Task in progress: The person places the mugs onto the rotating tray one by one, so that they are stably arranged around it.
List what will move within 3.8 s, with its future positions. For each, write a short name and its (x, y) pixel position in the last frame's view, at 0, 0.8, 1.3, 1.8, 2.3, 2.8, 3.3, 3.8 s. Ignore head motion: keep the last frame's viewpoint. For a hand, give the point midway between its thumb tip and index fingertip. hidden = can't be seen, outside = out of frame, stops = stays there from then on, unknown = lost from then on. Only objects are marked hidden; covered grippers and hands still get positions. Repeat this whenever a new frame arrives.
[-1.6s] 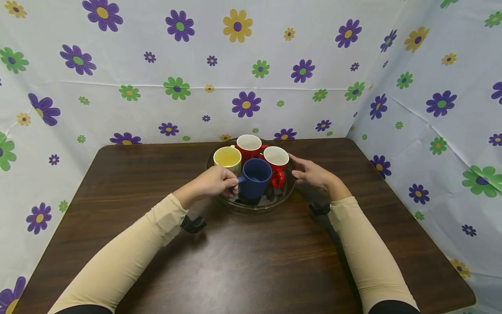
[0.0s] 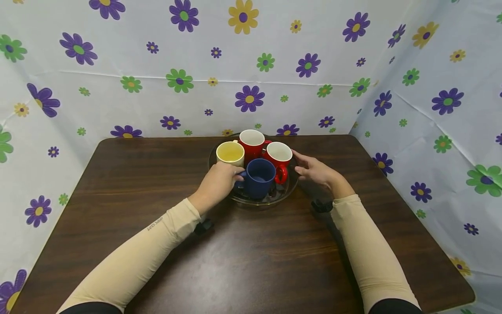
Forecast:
left hand: (244, 176) (243, 173) (237, 169) (222, 157) (225, 162) (229, 163) (230, 161) (219, 156)

